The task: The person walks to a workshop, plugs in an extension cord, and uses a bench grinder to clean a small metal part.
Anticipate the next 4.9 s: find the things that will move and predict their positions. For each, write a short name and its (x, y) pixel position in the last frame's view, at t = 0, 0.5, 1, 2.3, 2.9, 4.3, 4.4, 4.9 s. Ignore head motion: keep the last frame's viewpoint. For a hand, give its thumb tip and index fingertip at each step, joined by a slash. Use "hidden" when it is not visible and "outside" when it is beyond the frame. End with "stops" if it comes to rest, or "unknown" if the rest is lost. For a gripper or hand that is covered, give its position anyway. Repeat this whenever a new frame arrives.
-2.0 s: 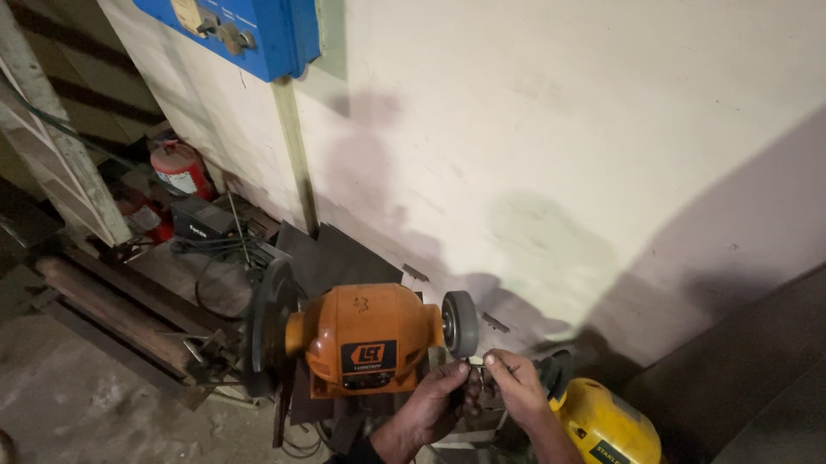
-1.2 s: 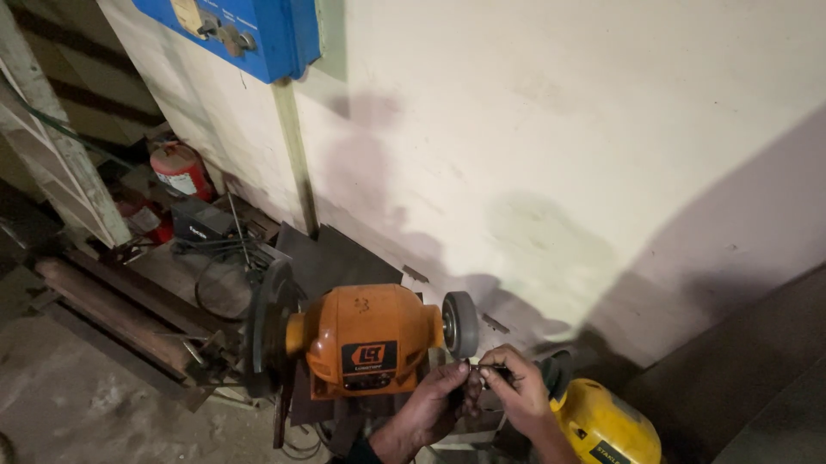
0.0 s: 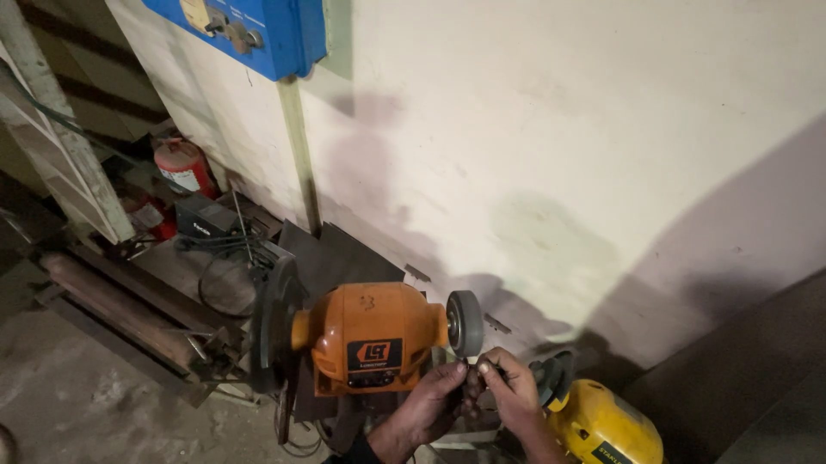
small metal part with round head: (476, 365) (475, 366) (475, 367) (475, 367) (475, 366) (474, 367) (475, 368) (510, 417)
left hand: (460, 363)/(471, 381) (459, 364)/(471, 380) (459, 364)/(470, 380) (456, 363)/(467, 383) (456, 362)/(470, 383) (457, 363)/(468, 386) (458, 367)/(467, 390) (498, 406)/(506, 406)
right hand: (484, 366)/(480, 373) (483, 363)/(480, 377) (484, 359)/(477, 376) (484, 373)/(481, 374) (484, 369)/(480, 374) (488, 356)/(479, 381) (494, 358)/(484, 382) (518, 421)/(539, 415)

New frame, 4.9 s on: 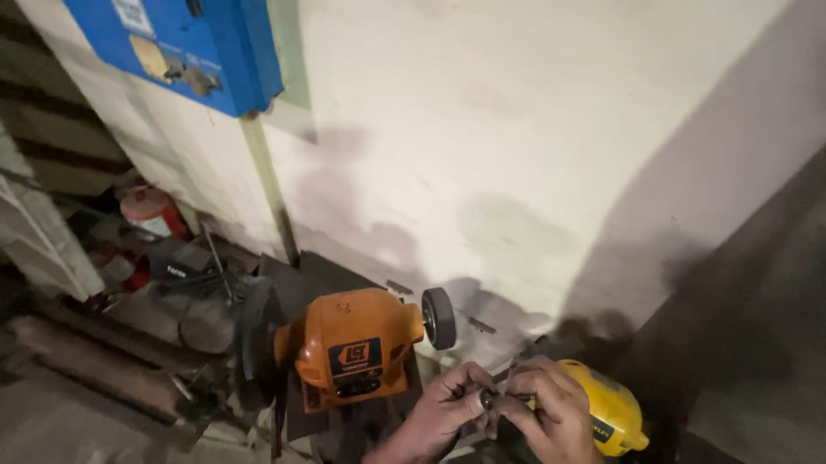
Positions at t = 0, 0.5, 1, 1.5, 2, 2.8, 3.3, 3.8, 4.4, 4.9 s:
small metal part with round head: (492, 398) (503, 407) (499, 412) (499, 419) (498, 425) (498, 434) (508, 424) (499, 419) (475, 397) (451, 380)
left hand: (480, 390)/(488, 390) (498, 401)/(501, 398) (491, 402)/(496, 400) (487, 404)/(493, 399) (485, 410)/(488, 400) (488, 422)/(487, 410) (493, 425)/(491, 415) (475, 410)/(483, 404) (460, 397)/(465, 394) (435, 384)/(444, 380)
right hand: (498, 400)/(515, 390) (506, 420)/(526, 407) (507, 440)/(520, 419) (496, 437)/(517, 431) (495, 438)/(518, 434) (503, 431)/(515, 418) (515, 420)/(520, 411) (501, 416)/(510, 407) (481, 407)/(488, 398) (457, 388)/(460, 387)

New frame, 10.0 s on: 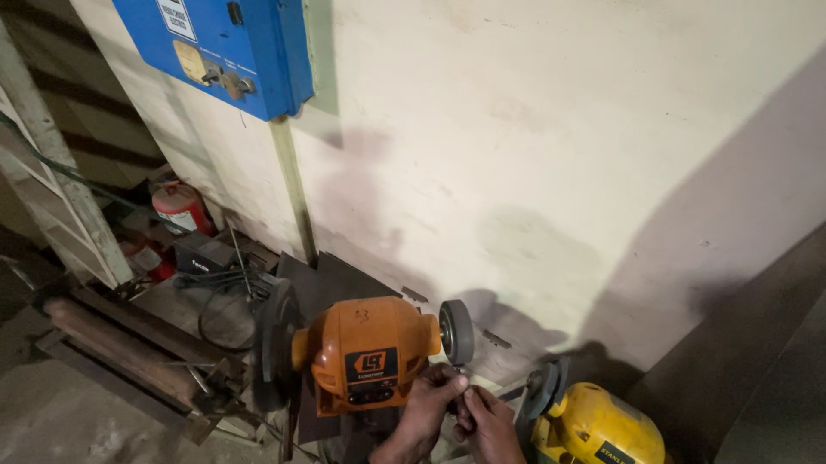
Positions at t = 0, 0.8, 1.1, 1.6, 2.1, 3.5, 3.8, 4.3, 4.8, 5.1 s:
small metal part with round head: (462, 372) (460, 374) (460, 373) (460, 373) (460, 372) (462, 372) (461, 372) (479, 417) (485, 426) (486, 431)
left hand: (462, 377)/(459, 386) (459, 381)/(467, 383) (459, 381)/(464, 385) (460, 380)/(459, 388) (460, 379)/(460, 387) (462, 376)/(457, 381) (463, 379)/(457, 381) (474, 422)/(477, 410) (478, 425)/(482, 412) (476, 426)/(484, 412)
right hand: (470, 390)/(460, 398) (467, 398)/(464, 395) (468, 395)/(464, 395) (468, 395)/(463, 394) (467, 394)/(463, 395) (468, 391)/(457, 390) (468, 391)/(456, 390) (476, 408)/(463, 395) stops

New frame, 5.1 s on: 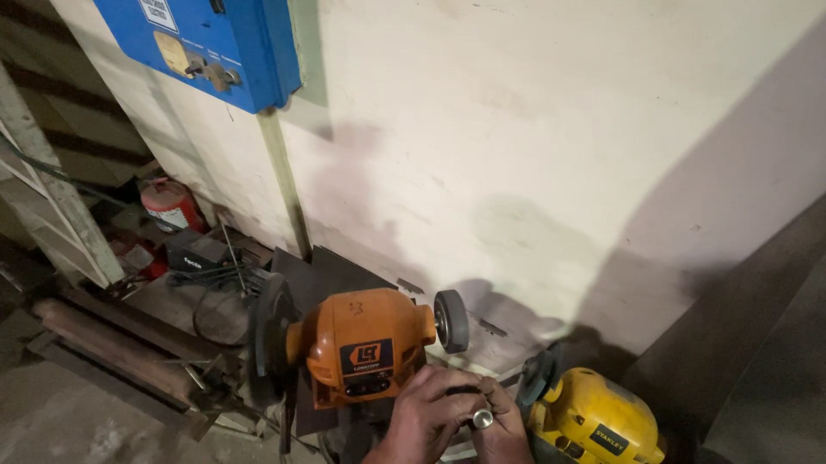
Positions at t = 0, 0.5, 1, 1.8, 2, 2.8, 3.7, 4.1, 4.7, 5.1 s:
small metal part with round head: (481, 419) (463, 380) (453, 365) (455, 364) (455, 363) (456, 363) (458, 363) (457, 376) (466, 377) (455, 367)
left hand: (471, 415)/(478, 400) (461, 394)/(462, 384) (451, 371)/(456, 377) (454, 369)/(455, 377) (454, 368)/(456, 375) (455, 369)/(453, 375) (458, 367)/(455, 375) (462, 390)/(464, 388) (464, 392)/(467, 382) (453, 374)/(458, 376)
right hand: (473, 400)/(462, 385) (461, 401)/(457, 383) (457, 388)/(456, 379) (459, 386)/(455, 377) (460, 384)/(456, 378) (460, 383)/(450, 368) (462, 382)/(448, 369) (466, 387)/(453, 381) (463, 392)/(458, 375) (459, 386)/(455, 378)

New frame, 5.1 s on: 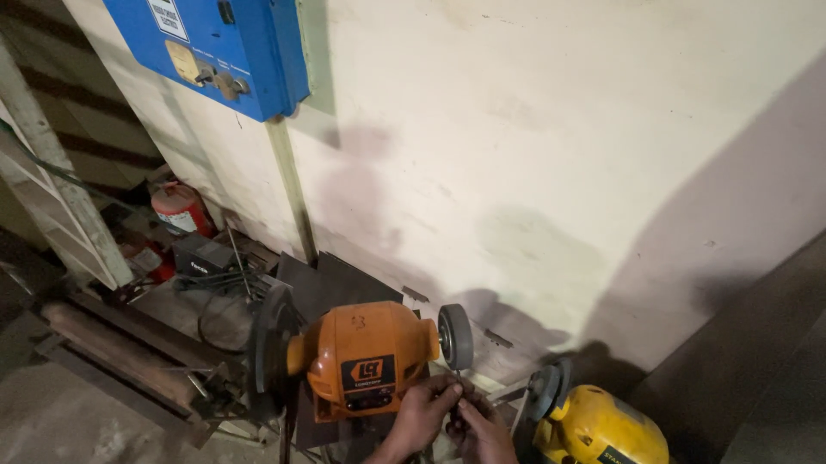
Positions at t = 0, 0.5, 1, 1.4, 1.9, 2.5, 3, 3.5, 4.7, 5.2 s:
small metal part with round head: (460, 379) (459, 378) (459, 376) (459, 377) (460, 376) (459, 378) (499, 434) (502, 447) (504, 452) (468, 393)
left hand: (457, 387)/(463, 389) (457, 386)/(459, 391) (458, 384)/(459, 392) (459, 384)/(457, 393) (459, 384)/(458, 391) (462, 387)/(454, 391) (491, 432)/(491, 418) (500, 443)/(503, 432) (501, 449)/(503, 439) (468, 413)/(471, 408)
right hand: (463, 398)/(460, 389) (464, 400)/(460, 388) (465, 395)/(457, 387) (464, 397)/(453, 385) (464, 396)/(454, 386) (465, 399)/(451, 386) (493, 422)/(485, 415) (500, 420)/(494, 408) (496, 426)/(492, 411) (474, 417)/(471, 411)

